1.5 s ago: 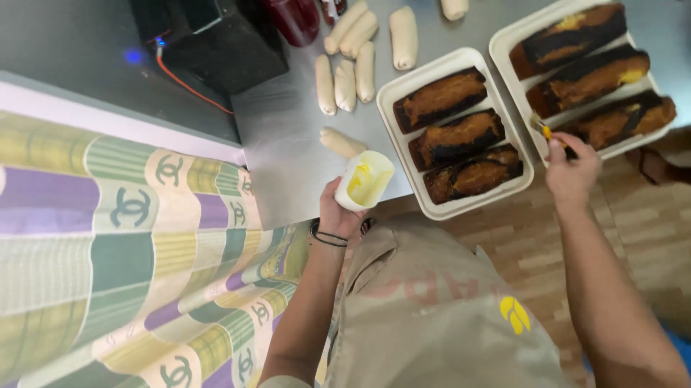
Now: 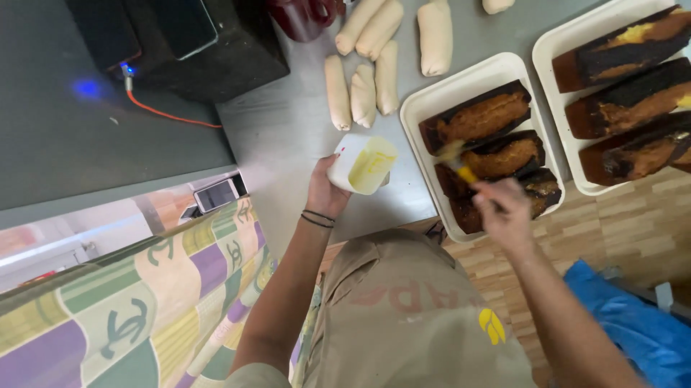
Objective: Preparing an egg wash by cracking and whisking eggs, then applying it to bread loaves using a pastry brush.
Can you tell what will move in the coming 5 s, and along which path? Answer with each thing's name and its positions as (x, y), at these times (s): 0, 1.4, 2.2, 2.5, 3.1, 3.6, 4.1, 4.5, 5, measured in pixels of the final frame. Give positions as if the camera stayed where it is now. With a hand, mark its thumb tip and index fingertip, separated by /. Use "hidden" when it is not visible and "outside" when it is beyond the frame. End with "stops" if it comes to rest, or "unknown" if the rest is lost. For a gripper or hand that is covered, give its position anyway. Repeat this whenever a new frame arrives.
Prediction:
white plastic tub of yellow spread: (362, 164) (345, 185) (334, 184) (340, 184) (383, 186) (391, 186) (364, 184) stops
yellow-handled pastry brush: (465, 172) (433, 94) (437, 124) (447, 153) (409, 190) (407, 208) (487, 161) (478, 167) (515, 154)
left hand: (337, 150)/(350, 147) (318, 182)/(329, 180) (305, 185)/(315, 181) (312, 184)/(318, 184) (359, 171)/(373, 170) (375, 169)/(382, 167) (343, 166)/(353, 165) (343, 170)/(357, 168) (349, 173)/(359, 167)
right hand: (474, 194)/(474, 187) (433, 77)/(432, 83) (456, 150)/(443, 142) (452, 161)/(444, 156) (412, 203)/(406, 197) (408, 212)/(402, 205) (483, 174)/(487, 165) (479, 185)/(481, 181) (534, 159)/(518, 167)

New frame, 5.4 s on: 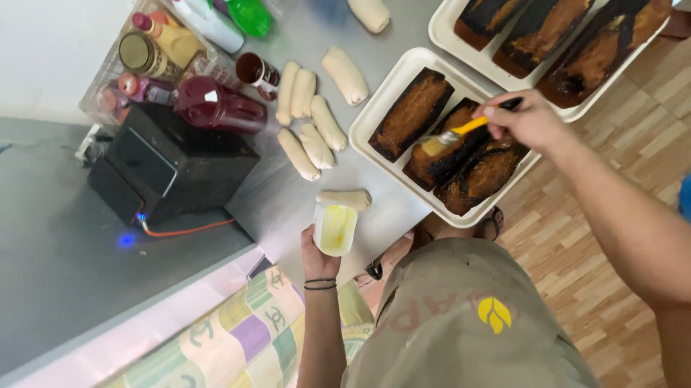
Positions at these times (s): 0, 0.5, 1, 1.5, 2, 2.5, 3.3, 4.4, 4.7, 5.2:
white plastic tub of yellow spread: (335, 228) (382, 249) (421, 275) (389, 264) (356, 225) (426, 210) outside outside stops
yellow-handled pastry brush: (469, 126) (507, 186) (470, 198) (471, 199) (455, 210) (634, 127) outside outside stops
left hand: (316, 224)/(326, 220) (357, 244)/(370, 234) (394, 274)/(404, 262) (367, 266)/(378, 256) (334, 223)/(347, 217) (392, 208)/(407, 203) outside outside outside outside
right hand: (485, 114)/(476, 119) (513, 186)/(507, 183) (455, 205)/(457, 206) (486, 209)/(474, 203) (468, 214)/(458, 207) (656, 109)/(632, 108) outside outside outside outside

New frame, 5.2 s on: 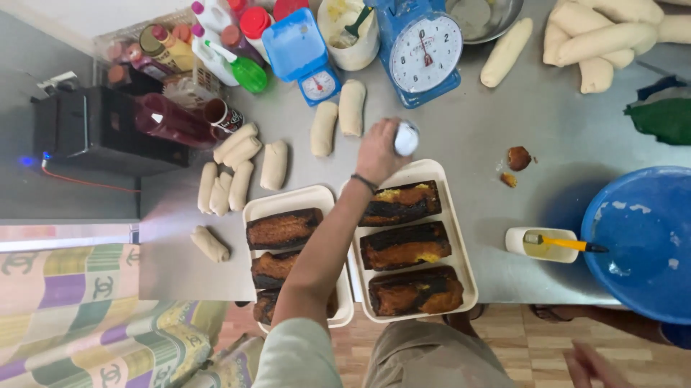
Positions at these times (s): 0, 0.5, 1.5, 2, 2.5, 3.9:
yellow-handled pastry brush: (565, 244) (565, 244) (562, 244) (595, 293) (601, 340) (605, 349)
small blue and white milk can: (404, 138) (443, 284) (411, 352) (359, 201) (366, 195) (385, 195)
left hand: (408, 155)/(400, 122) (465, 315)/(432, 251) (435, 366)/(400, 327) (363, 221)/(360, 185) (364, 212)/(372, 179) (373, 207)/(389, 180)
right hand: (562, 367)/(574, 341) (450, 304)/(474, 258) (564, 242)/(563, 237) (620, 305)/(613, 296) (616, 373)/(619, 353) (618, 367)/(616, 354)

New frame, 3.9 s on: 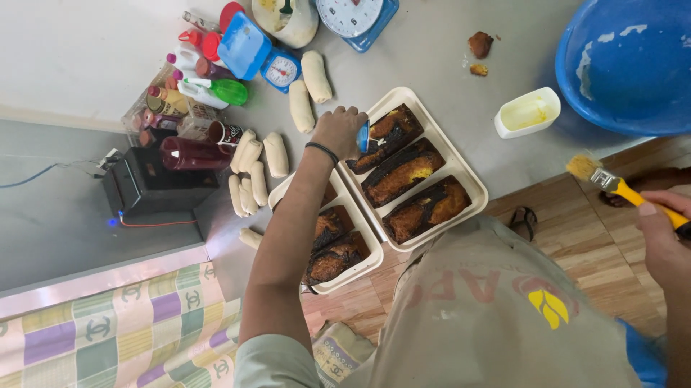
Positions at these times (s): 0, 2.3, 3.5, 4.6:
yellow-handled pastry brush: (628, 193) hidden (606, 178) (637, 149)
small blue and white milk can: (361, 138) (350, 152) (351, 135) (387, 102)
left hand: (355, 154)/(361, 124) (348, 166)/(347, 139) (348, 154)/(349, 126) (380, 115)/(381, 88)

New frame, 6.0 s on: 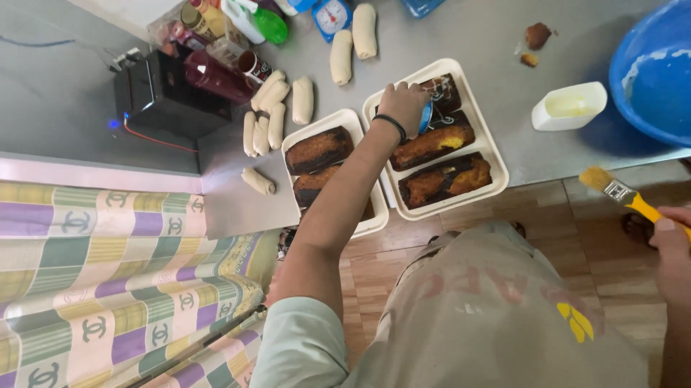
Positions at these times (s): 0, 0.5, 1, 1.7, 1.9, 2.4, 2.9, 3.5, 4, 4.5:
yellow-handled pastry brush: (640, 205) (594, 224) (614, 255) (671, 235) (671, 231) (650, 218) (635, 239) (597, 241) (659, 224) (688, 222)
small blue and white milk can: (423, 115) (391, 126) (445, 112) (458, 118) (426, 131) (432, 142) (394, 140) (397, 141) (455, 157) (468, 155)
left hand: (411, 130)/(425, 97) (382, 139)/(390, 115) (430, 126)/(443, 96) (451, 129)/(453, 96) (424, 148)/(427, 116) (424, 156)/(432, 126) (392, 158)/(393, 126) (390, 156)/(395, 127) (441, 171)/(454, 136) (455, 163)/(462, 139)
right hand: (668, 222)/(661, 211) (614, 242)/(611, 230) (635, 272)/(634, 259) outside outside (677, 229)/(667, 216) (657, 254)/(650, 243) (617, 254)/(614, 240) (686, 238)/(677, 227) outside

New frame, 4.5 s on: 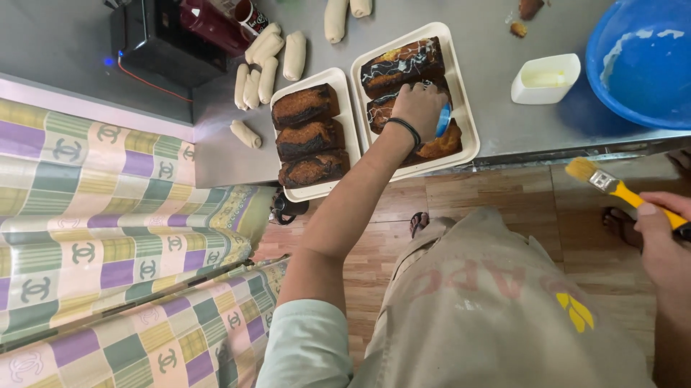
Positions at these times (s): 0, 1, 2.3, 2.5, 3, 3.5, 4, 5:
yellow-handled pastry brush: (627, 195) (619, 188) (579, 185) (593, 190) (622, 205) (614, 215) (559, 211) (457, 175)
small blue and white milk can: (442, 120) (424, 138) (395, 148) (402, 142) (404, 137) (396, 137) (398, 133) (302, 78)
left hand: (429, 127)/(438, 104) (414, 150)/(423, 123) (385, 160)/(392, 131) (392, 158)/(399, 128) (393, 156)/(397, 124) (402, 155)/(397, 122) (407, 152)/(392, 117) (293, 96)/(301, 65)
right hand: (651, 206)/(643, 196) (642, 199)/(637, 188) (600, 195)/(595, 184) (615, 202)/(610, 189) (644, 215)/(637, 202) (635, 223)/(627, 216) (576, 219)/(569, 212) (472, 176)/(472, 177)

